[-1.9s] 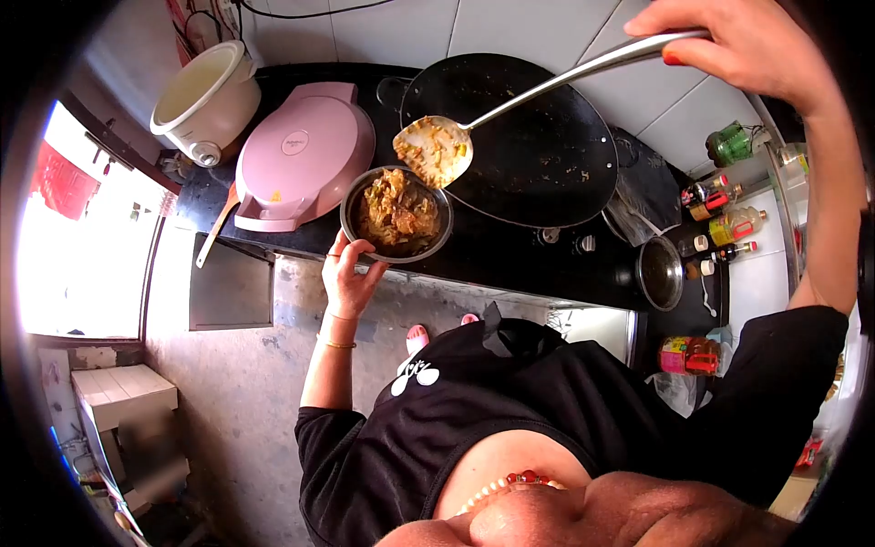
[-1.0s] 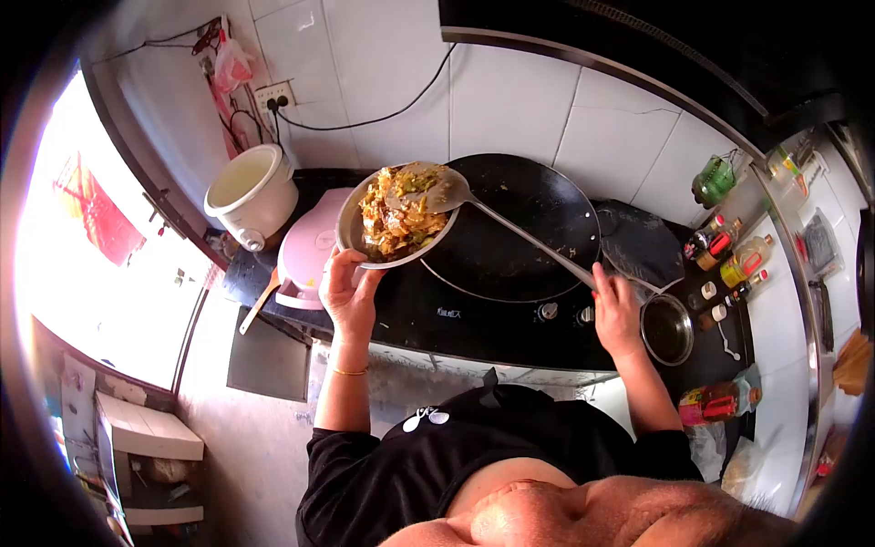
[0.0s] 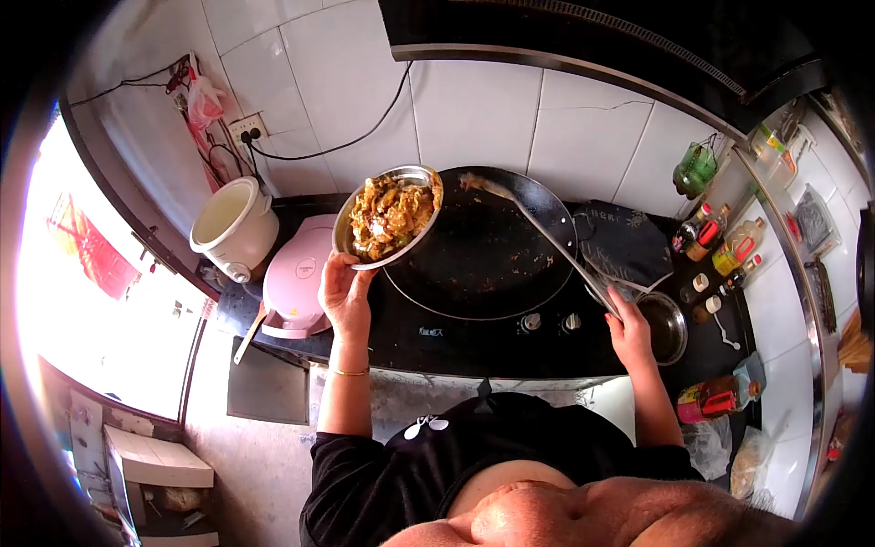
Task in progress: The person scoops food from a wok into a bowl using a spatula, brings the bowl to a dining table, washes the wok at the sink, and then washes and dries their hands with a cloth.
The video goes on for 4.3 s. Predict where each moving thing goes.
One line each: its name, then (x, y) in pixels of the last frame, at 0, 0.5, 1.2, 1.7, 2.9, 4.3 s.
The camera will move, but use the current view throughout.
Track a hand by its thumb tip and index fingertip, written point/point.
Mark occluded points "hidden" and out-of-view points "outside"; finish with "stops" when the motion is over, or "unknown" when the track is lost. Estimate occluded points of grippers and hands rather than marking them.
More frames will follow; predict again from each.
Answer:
steel bowl of stir-fried food: (388, 216) (399, 224) (402, 216) (418, 229) (428, 230) (185, 522)
long steel spatula: (544, 232) (521, 237) (569, 253) (546, 258) (557, 224) (380, 400)
left hand: (371, 268)/(355, 259) (386, 271)/(369, 260) (382, 264)/(367, 255) (397, 274)/(383, 264) (406, 278)/(389, 267) outside
right hand: (611, 316)/(613, 288) (604, 319)/(587, 304) (648, 309)/(636, 302) (631, 323)/(603, 323) (637, 284)/(629, 261) (352, 403)/(336, 384)

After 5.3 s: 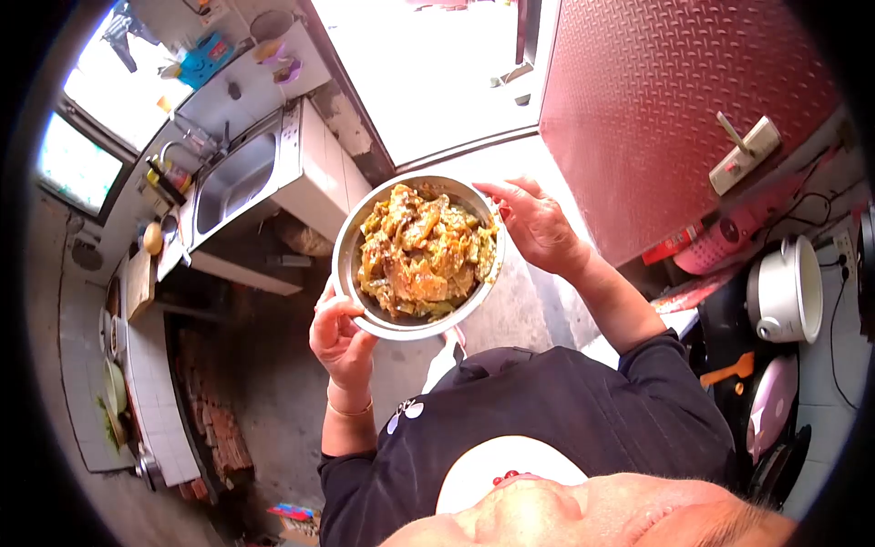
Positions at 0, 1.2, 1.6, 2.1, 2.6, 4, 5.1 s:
steel bowl of stir-fried food: (418, 256) outside outside outside outside outside outside
left hand: (374, 321)/(358, 308) (403, 3)/outside outside outside outside outside outside
right hand: (513, 212)/(483, 185) (453, 7)/outside outside outside outside outside outside

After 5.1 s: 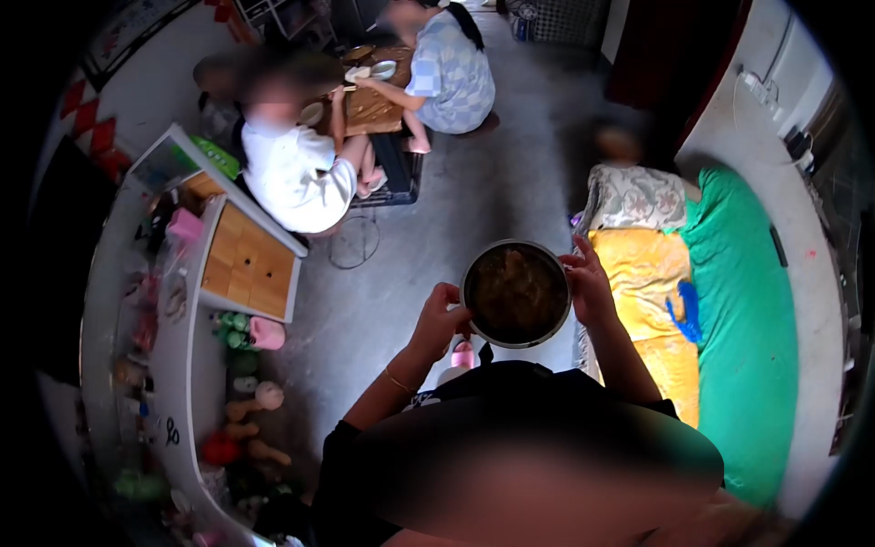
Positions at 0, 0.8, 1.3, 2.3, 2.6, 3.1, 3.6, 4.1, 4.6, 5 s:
steel bowl of stir-fried food: (515, 294) (574, 75) (557, 30) (459, 2) (426, 1) (364, 32) (340, 65) (336, 75) stops
left hand: (473, 311)/(464, 298) (552, 77)/(548, 76) (542, 29)/(540, 29) (454, 8)/(450, 9) (422, 7)/(418, 9) (368, 33)/(366, 35) (342, 64)/(343, 65) (340, 73)/(340, 75) (373, 40)/(370, 44) (416, 17)/(413, 20)
right hand: (571, 271)/(576, 240) (605, 70)/(604, 66) (580, 24)/(580, 22) outside outside (359, 26)/(354, 33) (333, 63)/(333, 65) (336, 70)/(334, 73) (342, 57)/(339, 62) (369, 36)/(366, 40)

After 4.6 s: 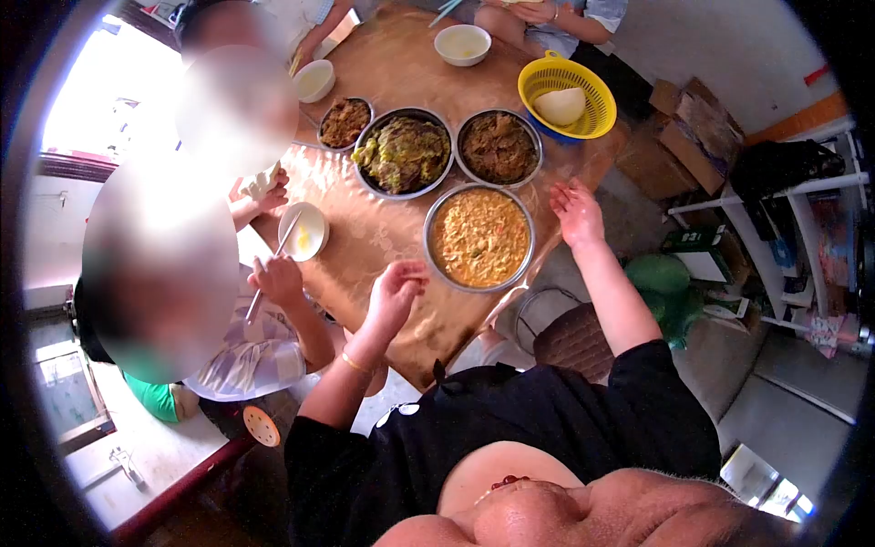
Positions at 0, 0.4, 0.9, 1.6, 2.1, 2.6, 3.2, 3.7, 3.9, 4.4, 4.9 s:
left hand: (414, 283)/(421, 266) (349, 417)/(354, 404) (288, 523)/(286, 516) (209, 475)/(207, 471) (153, 390)/(155, 386) (117, 269)/(119, 266) (108, 214)/(110, 214) (104, 168)/(105, 167) (106, 153)/(107, 153) (107, 132)/(108, 133) (107, 128)/(108, 128)
right hand: (573, 190)/(571, 179) (543, 305)/(542, 286) (291, 465)/(287, 456) (166, 402)/(167, 401) (134, 298)/(137, 296) (143, 178)/(146, 175) (128, 130)/(129, 131) (165, 95)/(164, 96) (177, 84)/(175, 85) (141, 85)/(142, 86) (158, 73)/(158, 74)

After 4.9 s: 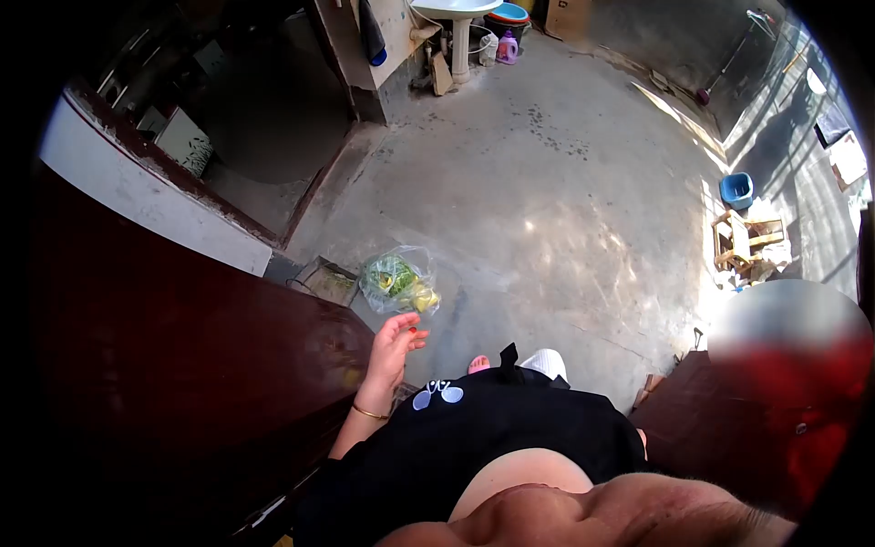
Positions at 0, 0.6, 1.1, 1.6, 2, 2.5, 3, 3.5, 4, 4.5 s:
left hand: (411, 331)/(414, 318) (334, 164)/(331, 162) (270, 124)/(268, 125) (233, 81)/(231, 82) (200, 71)/(199, 72) (178, 80)/(178, 82) (165, 77)/(164, 78) (147, 83)/(145, 84) (115, 116)/(113, 118) (109, 140)/(110, 142)
right hand: (630, 429)/(627, 429) (544, 141)/(544, 140) (384, 69)/(383, 72) (294, 65)/(293, 67) (253, 66)/(253, 68) (237, 59)/(236, 61) (245, 48)/(246, 45) (194, 63)/(194, 63) (139, 95)/(139, 99) (113, 126)/(114, 130)

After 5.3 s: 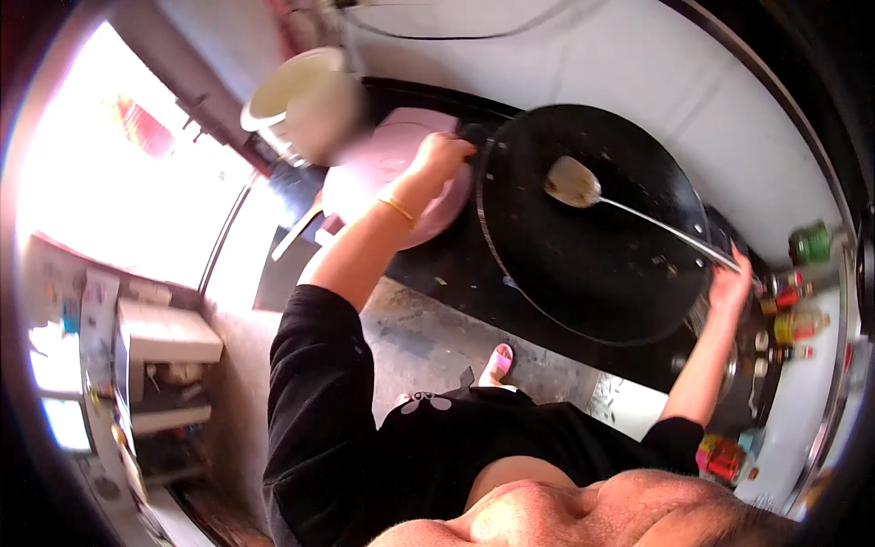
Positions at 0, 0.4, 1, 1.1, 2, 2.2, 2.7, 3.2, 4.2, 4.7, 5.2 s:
long steel spatula: (648, 219) (393, 328) (158, 334) (150, 333) (121, 368) (119, 364) (122, 358) (109, 360) (109, 360) (113, 356) (105, 360)
large black wok: (593, 223) (373, 322) (153, 391) (142, 390) (118, 398) (116, 390) (121, 377) stops
left hand: (452, 160)/(469, 149) (212, 297)/(213, 288) (129, 433)/(133, 436) (125, 437)/(128, 441) (117, 441)/(118, 442) (113, 432)/(114, 433) (116, 417)/(117, 417) (113, 420)/(115, 420) (102, 401)/(103, 397) (97, 362)/(100, 356) (108, 361)/(109, 355)
right hand: (741, 253)/(729, 240) (715, 283)/(690, 250) (134, 276)/(137, 272) (127, 278)/(128, 280) (104, 333)/(106, 337) (104, 331)/(105, 333) (114, 324)/(116, 326) (110, 333)/(114, 341) (99, 356)/(102, 362) (117, 350)/(118, 349) (105, 360)/(109, 360)

